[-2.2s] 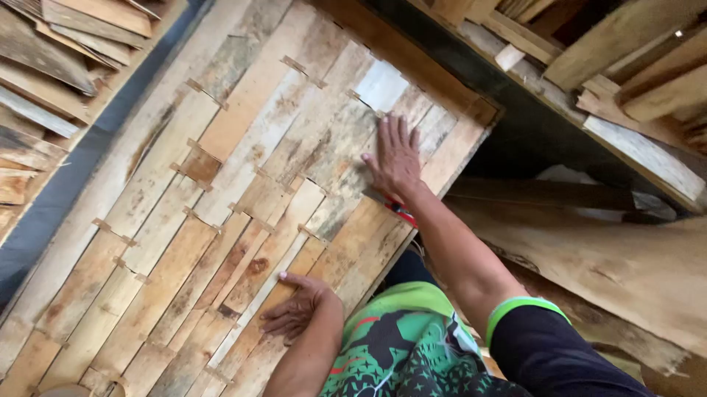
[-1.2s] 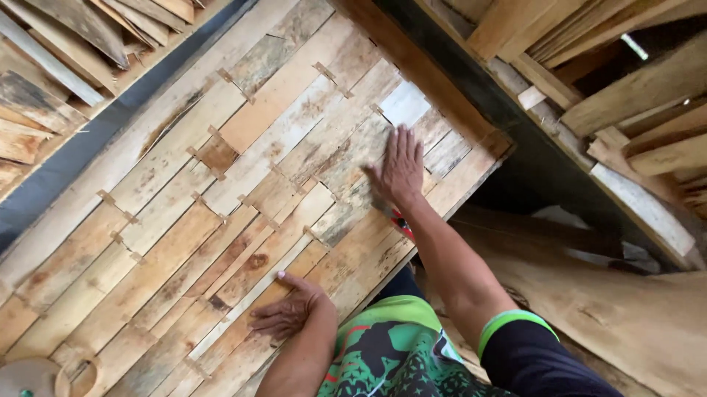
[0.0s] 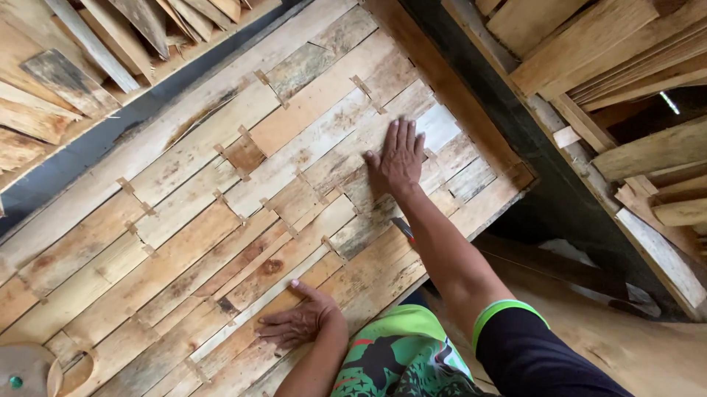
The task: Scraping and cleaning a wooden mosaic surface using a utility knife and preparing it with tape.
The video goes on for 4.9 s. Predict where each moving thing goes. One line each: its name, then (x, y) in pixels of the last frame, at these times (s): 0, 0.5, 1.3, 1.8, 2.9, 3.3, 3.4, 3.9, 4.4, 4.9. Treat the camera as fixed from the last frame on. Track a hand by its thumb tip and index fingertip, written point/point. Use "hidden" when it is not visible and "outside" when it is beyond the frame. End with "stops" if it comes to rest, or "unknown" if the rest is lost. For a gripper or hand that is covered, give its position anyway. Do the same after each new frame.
left hand: (290, 275)/(256, 320) (291, 275)/(257, 318) (290, 273)/(258, 317) (290, 277)/(256, 319) (291, 282)/(258, 324) (296, 279)/(261, 320) (295, 277)/(261, 317) (291, 278)/(258, 316) (294, 268)/(261, 308) (292, 265)/(259, 303)
right hand: (366, 147)/(400, 118) (343, 132)/(375, 102) (347, 129)/(376, 102) (318, 107)/(348, 74) (389, 117)/(426, 92) (419, 142)/(452, 121) (425, 146)/(457, 125) (403, 108)/(436, 83) (342, 19)/outside (326, 10)/outside

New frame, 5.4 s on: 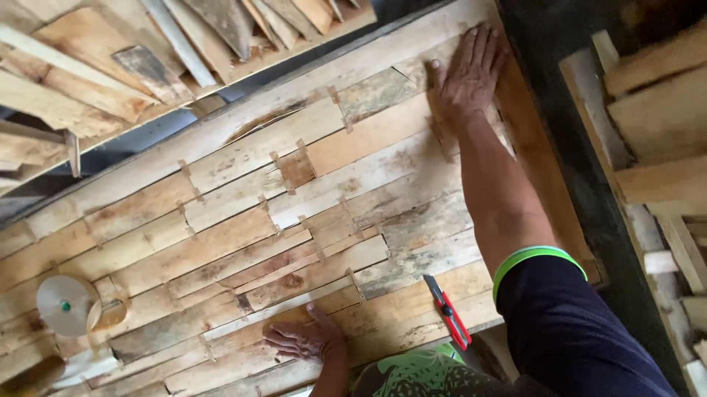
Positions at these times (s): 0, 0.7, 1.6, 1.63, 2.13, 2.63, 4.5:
red utility knife: (447, 311) (447, 311) (447, 311) (447, 311) (447, 311) (398, 317) (496, 287)
left hand: (308, 300)/(269, 325) (305, 311)/(263, 335) (286, 316)/(248, 338) (286, 316)/(247, 338) (280, 328)/(261, 327) (265, 345)/(265, 328) unknown
right hand: (434, 59)/(475, 28) (462, 172)/(502, 149) (473, 272)/(497, 249) (473, 272)/(495, 249) (443, 306)/(478, 277) (398, 325)/(403, 319) (489, 276)/(483, 274)

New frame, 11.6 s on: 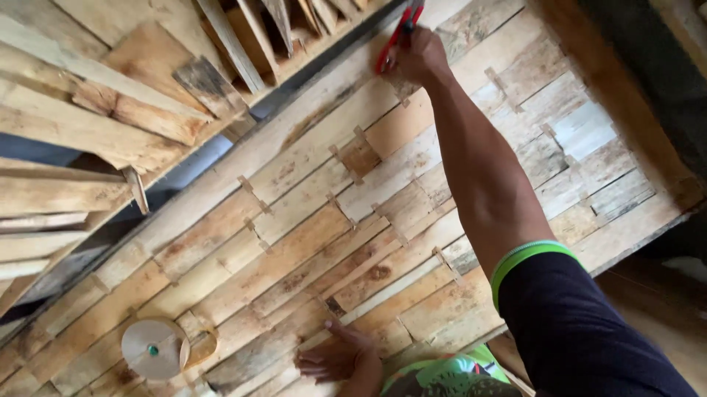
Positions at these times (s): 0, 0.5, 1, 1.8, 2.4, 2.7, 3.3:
red utility knife: (402, 31) (435, 51) (530, 174) (518, 318) (538, 323) (558, 292) (528, 198)
right hand: (393, 53)/(402, 41) (420, 73)/(421, 69) (515, 187)/(506, 184) (505, 324)/(504, 321) (514, 317)/(507, 318) (524, 289)/(529, 284) (515, 216)/(520, 209)

